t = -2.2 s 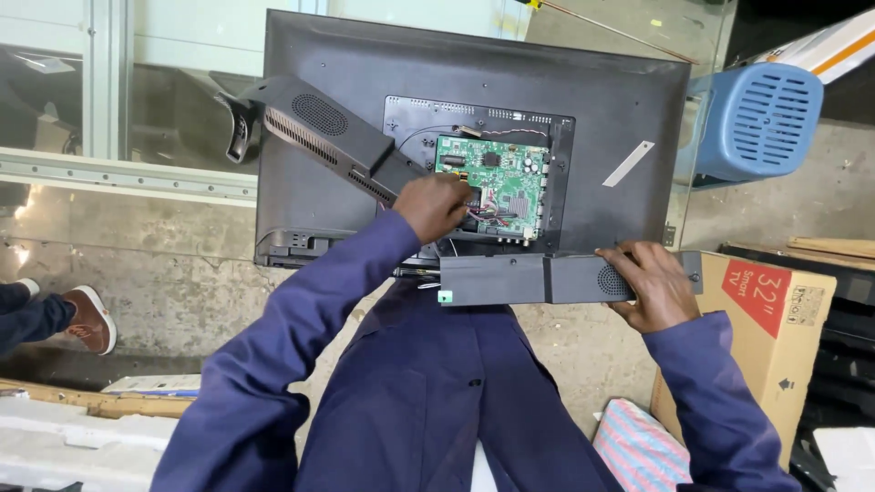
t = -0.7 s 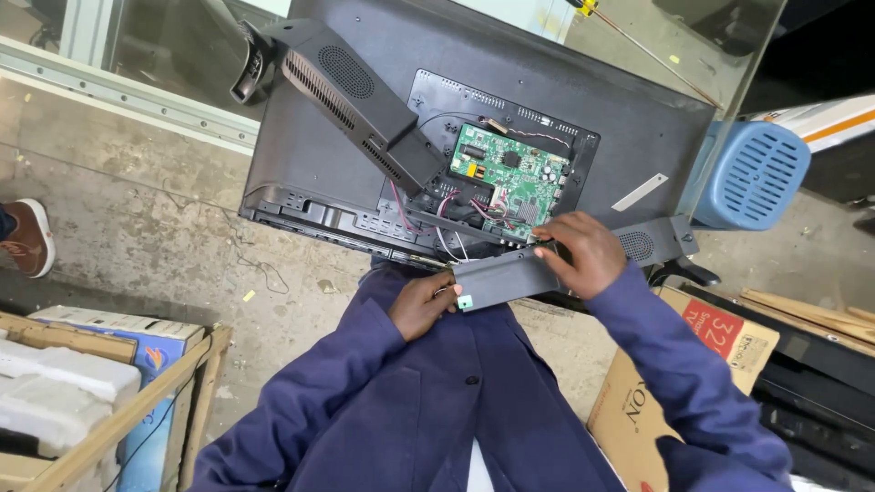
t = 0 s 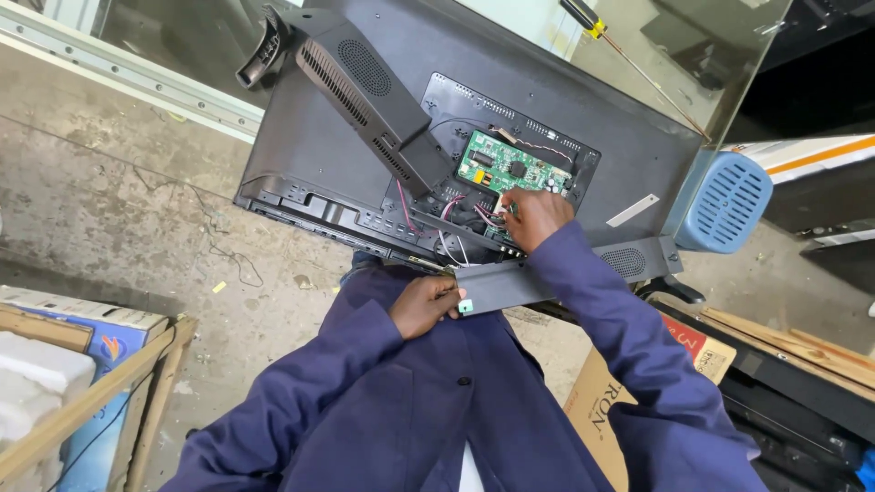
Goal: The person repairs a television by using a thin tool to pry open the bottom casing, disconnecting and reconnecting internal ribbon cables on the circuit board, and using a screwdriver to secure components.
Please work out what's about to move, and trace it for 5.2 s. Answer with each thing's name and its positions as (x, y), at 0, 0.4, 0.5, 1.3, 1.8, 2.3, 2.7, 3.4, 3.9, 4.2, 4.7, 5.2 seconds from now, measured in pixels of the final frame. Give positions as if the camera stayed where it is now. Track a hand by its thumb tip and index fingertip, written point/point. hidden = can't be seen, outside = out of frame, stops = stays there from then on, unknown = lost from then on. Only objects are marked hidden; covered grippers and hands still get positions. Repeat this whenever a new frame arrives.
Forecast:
black speaker housing with green tab: (540, 283) (535, 282) (535, 282) (538, 282) (540, 280) (545, 279) (549, 277) (562, 274) stops
thin silver blade: (632, 210) (632, 210) (632, 210) (632, 210) (632, 210) (632, 210) (632, 210) (632, 210) (632, 210) (632, 210) (622, 216) (613, 222)
left hand: (459, 296)/(459, 308) (459, 297)/(461, 307) (460, 296)/(463, 307) (465, 293)/(464, 306) (465, 292)/(465, 305) (466, 289)/(465, 304) (464, 271)/(462, 287) (478, 234)/(472, 237) stops
right hand: (512, 220)/(511, 209) (504, 219)/(518, 218) (504, 218)/(515, 217) (496, 222)/(503, 222) (498, 214)/(503, 224) (500, 212)/(501, 222) (498, 214)/(500, 224) (501, 210)/(504, 225) (500, 209)/(506, 224) (502, 210)/(507, 225) (505, 212)/(505, 227) (593, 198)/(592, 186)

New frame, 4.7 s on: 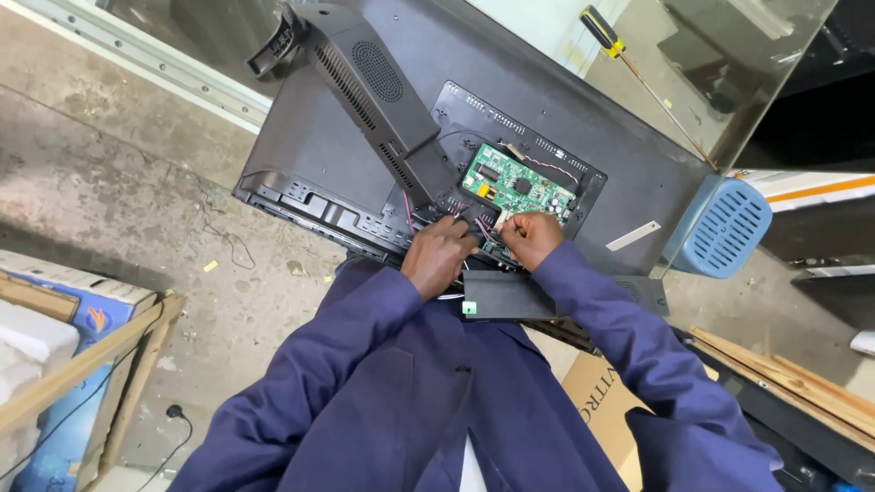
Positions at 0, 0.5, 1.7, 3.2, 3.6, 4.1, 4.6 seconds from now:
thin silver blade: (623, 242) (615, 245) (557, 196) (530, 197) stops
right hand: (506, 228)/(505, 243) (596, 222)/(597, 210) (559, 191)/(553, 197) (532, 191)/(535, 192) (536, 192)/(541, 196) stops

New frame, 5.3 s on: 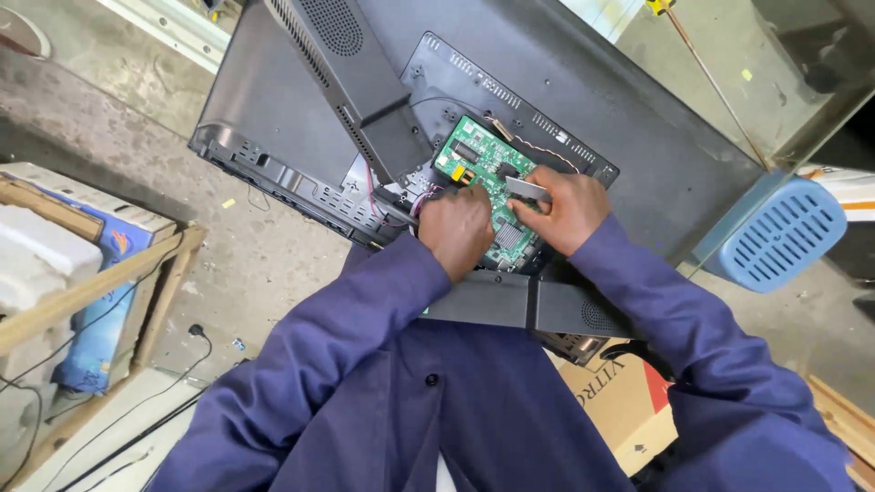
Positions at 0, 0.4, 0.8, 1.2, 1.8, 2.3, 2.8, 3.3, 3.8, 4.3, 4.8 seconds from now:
thin silver blade: (529, 190) (536, 181) (530, 171) (521, 166) (521, 158) (511, 196) (509, 206) (503, 209) (499, 208) (504, 209) (488, 216)
left hand: (482, 220)/(475, 214) (486, 219)/(478, 221) (491, 225)/(479, 225) (491, 218)/(477, 221) (506, 232)/(495, 224) (479, 231)/(472, 217) (470, 233)/(469, 213) (469, 236)/(470, 211) (470, 240)/(471, 210) (458, 221)/(467, 214) (465, 223)/(466, 213)
right hand: (518, 206)/(531, 190) (524, 195)/(537, 185) (517, 182)/(531, 179) (508, 183)/(529, 180) (508, 183)/(527, 175) (528, 191)/(530, 193) (519, 211)/(523, 210) (515, 212)/(518, 213) (512, 204)/(518, 208) (517, 212)/(521, 215) (481, 225)/(490, 226)

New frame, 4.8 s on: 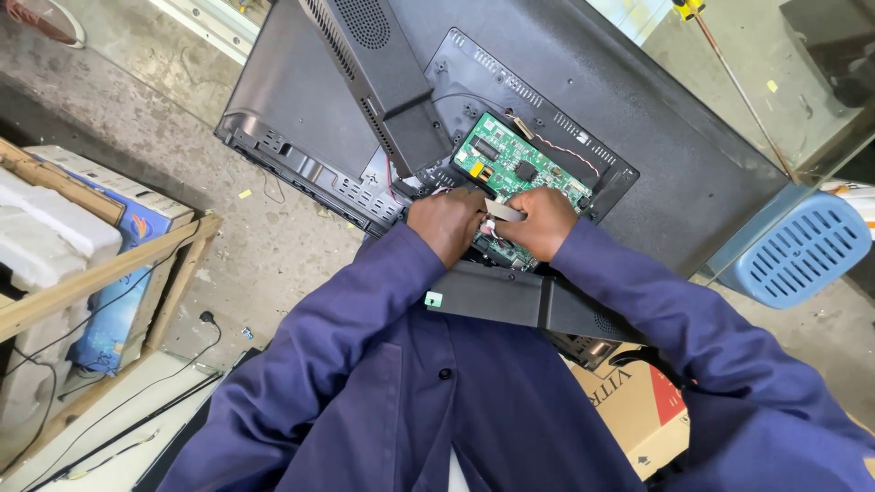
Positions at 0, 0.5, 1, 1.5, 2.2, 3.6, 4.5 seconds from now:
thin silver blade: (505, 212) (499, 209) (496, 218) (537, 215) (504, 241) (504, 238) (502, 232)
right hand: (497, 220)/(506, 222) (490, 218)/(507, 227) (487, 222)/(505, 226) (545, 228)/(530, 220) (515, 249)/(511, 260) (512, 242)/(508, 252) (516, 235)/(513, 242)

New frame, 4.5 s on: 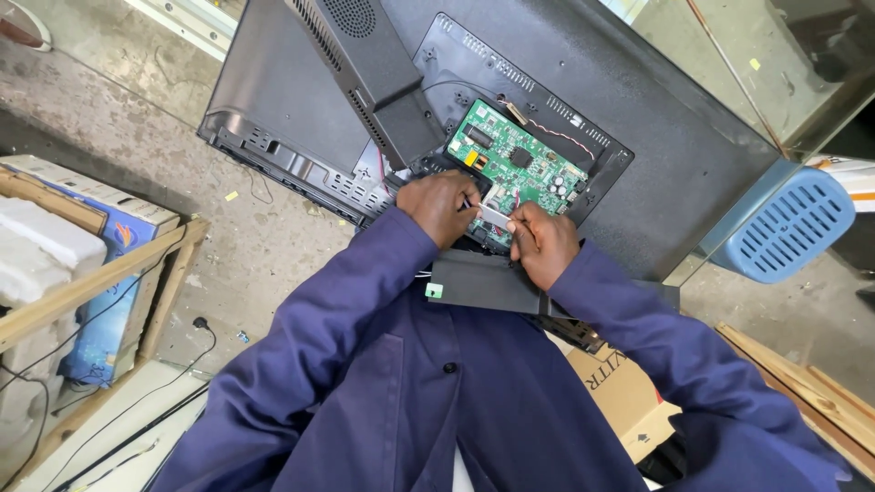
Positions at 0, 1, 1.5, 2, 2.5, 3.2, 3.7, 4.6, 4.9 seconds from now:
thin silver blade: (499, 220) (500, 219) (501, 219) (502, 220) (499, 217) (501, 218) (516, 204) (529, 202) (528, 203)
wire bundle with white connector: (480, 209) (482, 212) (483, 210) (482, 208) (483, 211) (484, 210) (487, 215) (500, 220) (502, 220)
left hand: (478, 214)/(470, 207) (472, 203)/(473, 205) (474, 203)/(473, 204) (473, 204)/(472, 205) (473, 201)/(473, 203) (475, 208)/(475, 202) (471, 205)/(474, 200) (490, 227)/(485, 219) (488, 223)/(480, 224)
right hand: (513, 222)/(511, 230) (509, 224)/(507, 233) (509, 222)/(507, 234) (510, 221)/(509, 235) (510, 222)/(507, 229) (514, 226)/(510, 232) (517, 212)/(521, 214) (523, 211)/(521, 202) (526, 212)/(521, 192)

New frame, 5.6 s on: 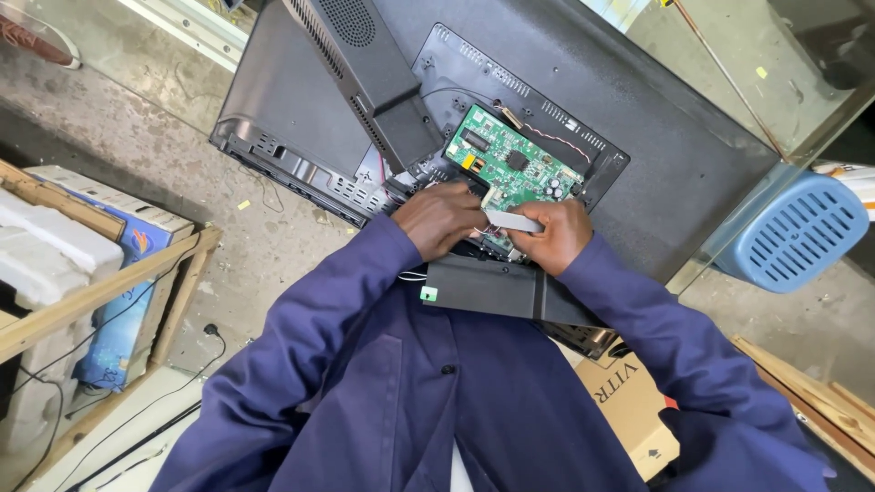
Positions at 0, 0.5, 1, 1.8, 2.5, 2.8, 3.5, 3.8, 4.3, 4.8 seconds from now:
thin silver blade: (514, 221) (510, 212) (507, 211) (508, 210) (505, 213) (507, 220) (531, 193) (577, 175) (655, 171) (644, 171)
wire bundle with white connector: (488, 231) (492, 227) (493, 229) (491, 232) (482, 232) (480, 231) (476, 209) (477, 203) (488, 212) (493, 216)
left hand: (482, 230)/(476, 231) (481, 231)/(477, 233) (478, 231)/(477, 234) (478, 233)/(472, 230) (468, 230)/(470, 230) (470, 234)/(470, 220) (470, 204)/(462, 202) (465, 204)/(466, 197) (488, 212)/(486, 217) (496, 210)/(488, 217)
right hand: (507, 230)/(509, 222) (509, 223)/(506, 218) (508, 224)/(495, 210) (507, 220)/(508, 218) (493, 233)/(502, 225) (499, 241)/(505, 230) (515, 203)/(513, 202) (568, 188)/(570, 191) (642, 171)/(650, 174) (529, 219)/(539, 202)

